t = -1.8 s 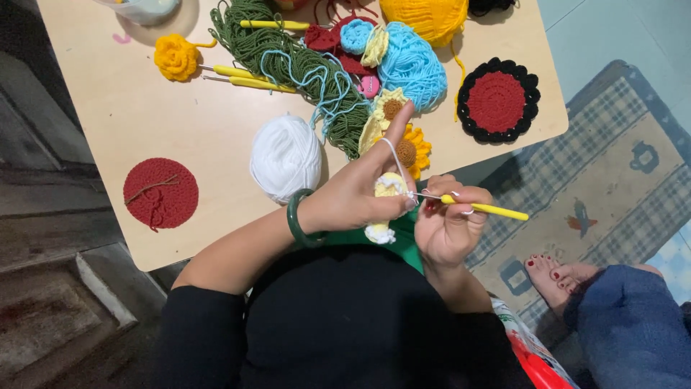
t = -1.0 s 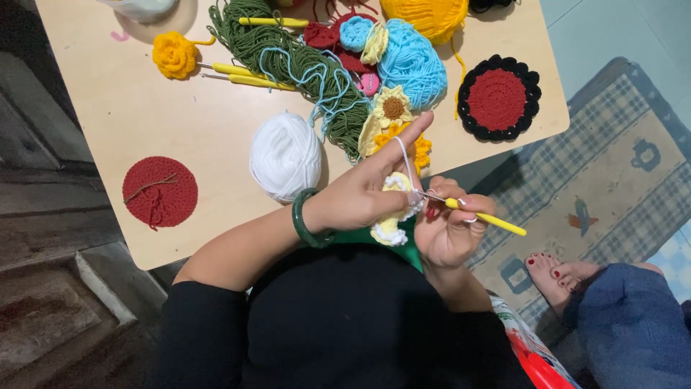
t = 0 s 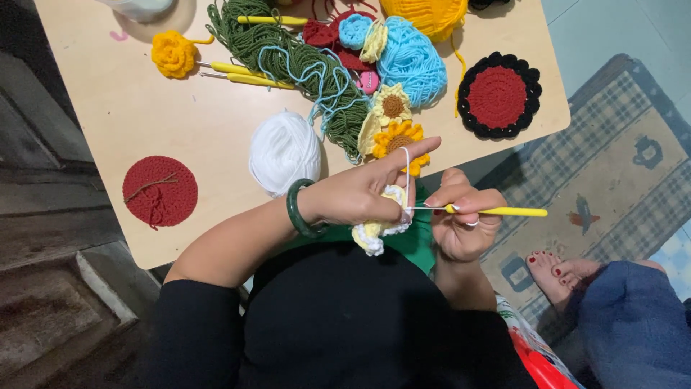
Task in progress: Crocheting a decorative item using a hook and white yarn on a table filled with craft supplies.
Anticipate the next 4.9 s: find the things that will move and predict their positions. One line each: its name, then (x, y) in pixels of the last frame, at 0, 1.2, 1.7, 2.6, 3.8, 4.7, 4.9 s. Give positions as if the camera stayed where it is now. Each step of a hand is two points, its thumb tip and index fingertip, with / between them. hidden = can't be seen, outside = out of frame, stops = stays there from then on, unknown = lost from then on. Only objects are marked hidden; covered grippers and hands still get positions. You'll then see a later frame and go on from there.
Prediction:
yellow crochet hook: (486, 211) (482, 222) (484, 224) (472, 188) (483, 200) stops
white and pale yellow crochet piece: (378, 221) (368, 224) (366, 222) (390, 211) (404, 201) stops
left hand: (403, 215)/(439, 140) (391, 214)/(446, 159) (388, 213)/(444, 168) (415, 195)/(445, 142) (422, 181)/(424, 170) (416, 183)/(419, 171) (416, 183)/(419, 173)
right hand: (472, 219)/(457, 212) (460, 234)/(444, 218) (457, 238)/(443, 223) (471, 189)/(455, 186) (471, 196)/(462, 189) (481, 200)/(466, 192) (474, 200)/(462, 194)

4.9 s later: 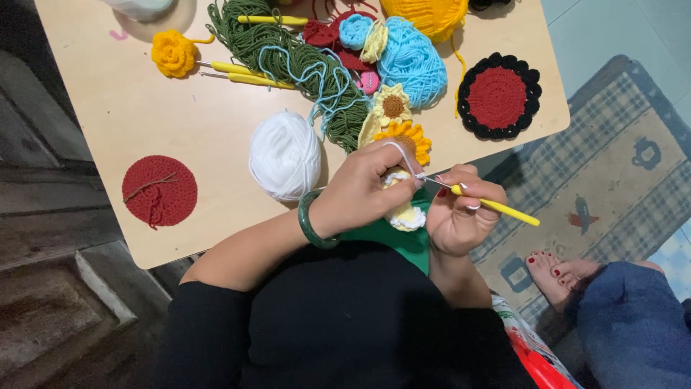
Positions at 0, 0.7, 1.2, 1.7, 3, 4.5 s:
yellow crochet hook: (486, 202) (484, 219) (465, 211) (455, 157) (447, 184) (402, 106)
white and pale yellow crochet piece: (403, 203) (409, 216) (402, 214) (418, 203) (389, 203) (385, 161)
left hand: (418, 183)/(421, 173) (433, 205)/(445, 177) (428, 203)/(412, 100) (357, 181)/(354, 182) (396, 190)/(395, 140) (372, 140)/(364, 152)
right hand: (476, 200)/(463, 194) (468, 214)/(465, 201) (450, 210)/(439, 201) (455, 160)/(441, 158) (429, 184)/(418, 177) (397, 155)/(396, 150)

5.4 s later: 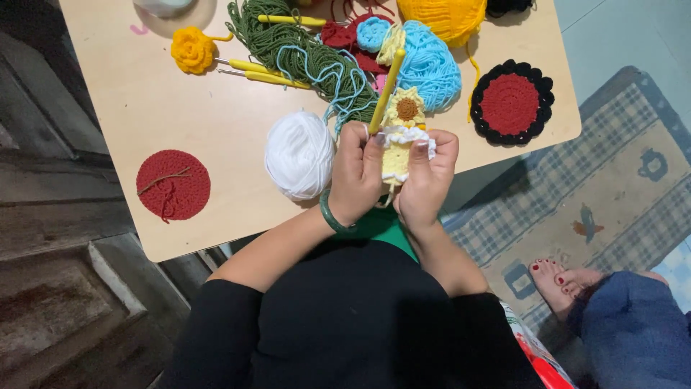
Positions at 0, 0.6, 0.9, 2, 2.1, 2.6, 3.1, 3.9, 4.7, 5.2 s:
yellow crochet hook: (385, 95) (397, 100) (318, 73) (366, 111) (370, 113) (373, 130) stops
white and pale yellow crochet piece: (399, 155) (401, 162) (352, 134) (357, 177) (358, 177) (349, 166) (347, 161) (346, 162) (338, 163) (355, 171)
white yarn ball: (299, 156) (299, 156) (272, 136) (246, 121) stops
left hand: (373, 134)/(374, 146) (376, 138)/(376, 146) (323, 111)/(327, 119) (344, 149)/(343, 155) (349, 149)/(347, 155) (343, 140)/(333, 140) (348, 175)/(344, 175) (344, 173)/(339, 152) (307, 172)/(311, 177) (353, 165)/(361, 151)
right hand: (427, 139)/(425, 136) (434, 141)/(421, 142) (397, 167)/(400, 162) (395, 162)/(376, 123) (364, 172)/(364, 142) (352, 160)/(355, 146) (353, 155)/(358, 150) (346, 178)/(352, 158) (378, 169)/(373, 153) (369, 179)/(373, 182)

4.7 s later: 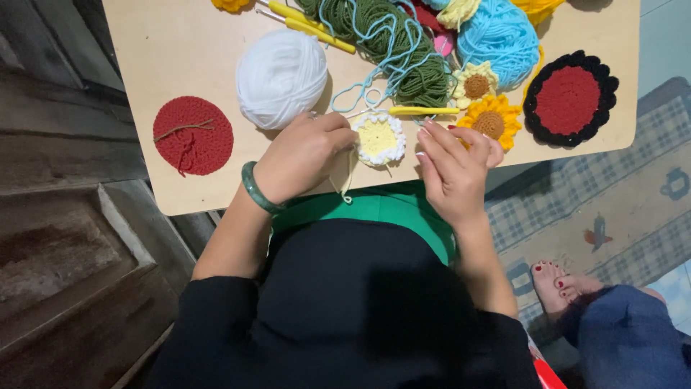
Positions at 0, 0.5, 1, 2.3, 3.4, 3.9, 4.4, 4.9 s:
white and pale yellow crochet piece: (378, 138) (395, 150) (397, 151) (387, 140) stops
left hand: (343, 144)/(346, 150) (394, 143)/(406, 129) (394, 160)/(410, 123) (391, 169)/(401, 95) unknown
right hand: (421, 152)/(420, 133) (408, 161)/(411, 164) (402, 154)/(409, 148) (462, 188)/(497, 187) (446, 170)/(493, 166) (444, 168)/(497, 168) (455, 178)/(499, 172) (410, 188)/(401, 171)

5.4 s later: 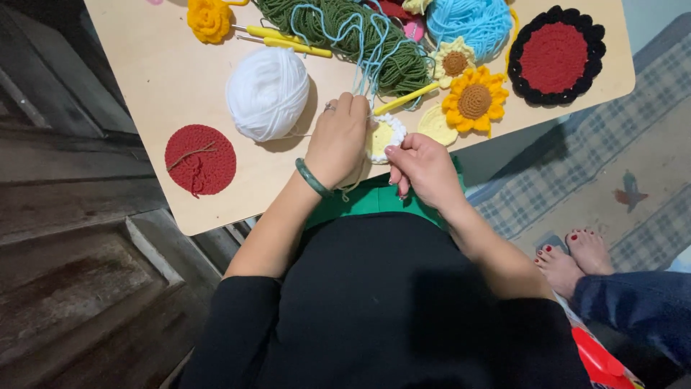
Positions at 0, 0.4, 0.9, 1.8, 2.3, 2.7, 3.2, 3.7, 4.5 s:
yellow crochet hook: (401, 100) (412, 113) (410, 96) (389, 84) (367, 72) (370, 70) (378, 74) (299, 34) (385, 67)
white and pale yellow crochet piece: (383, 138) (389, 140) (398, 140) (401, 139) (395, 124) (398, 125) (396, 133) (362, 62) (385, 130)
left hand: (369, 120)/(362, 114) (375, 128)/(369, 117) (388, 141)/(403, 114) (387, 135)/(397, 117) (379, 118)/(387, 101) (381, 122)/(388, 106) (382, 127)/(392, 111) (339, 74)/(342, 44) (370, 120)/(390, 95)
right hand: (387, 149)/(389, 153) (404, 149)/(409, 149) (410, 143)/(410, 132) (422, 118)/(419, 107) (417, 129)/(432, 107) (404, 140)/(425, 110) (403, 147)/(414, 123) (416, 286)/(381, 277) (451, 185)/(448, 183)

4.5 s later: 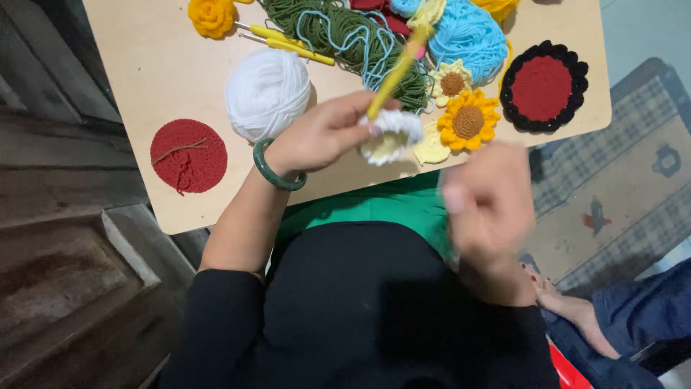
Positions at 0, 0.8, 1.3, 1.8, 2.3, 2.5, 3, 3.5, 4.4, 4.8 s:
yellow crochet hook: (395, 76) (465, 156) (472, 166) (497, 153) (485, 170) (476, 171) (483, 168) (457, 217) (485, 200) (490, 194)
white and pale yellow crochet piece: (390, 137) (409, 161) (414, 170) (433, 190) (411, 186) (410, 189) (412, 175) (406, 186) (407, 206) (401, 203)
left hand: (376, 126)/(397, 104) (408, 165)/(417, 97) (419, 177)/(426, 107) (394, 169)/(401, 171) (397, 166)/(406, 163) (405, 179)/(403, 164) (388, 152)/(419, 142) (426, 176)/(432, 126) (427, 188)/(425, 113) (423, 186)/(422, 109)
right hand: (455, 197)/(452, 194) (436, 153)/(447, 147) (452, 171)/(437, 158) (498, 166)/(481, 164) (464, 183)/(447, 174) (457, 175)/(438, 168) (467, 169)/(451, 164) (428, 200)/(430, 195) (470, 201)/(467, 193) (474, 195)/(471, 188)

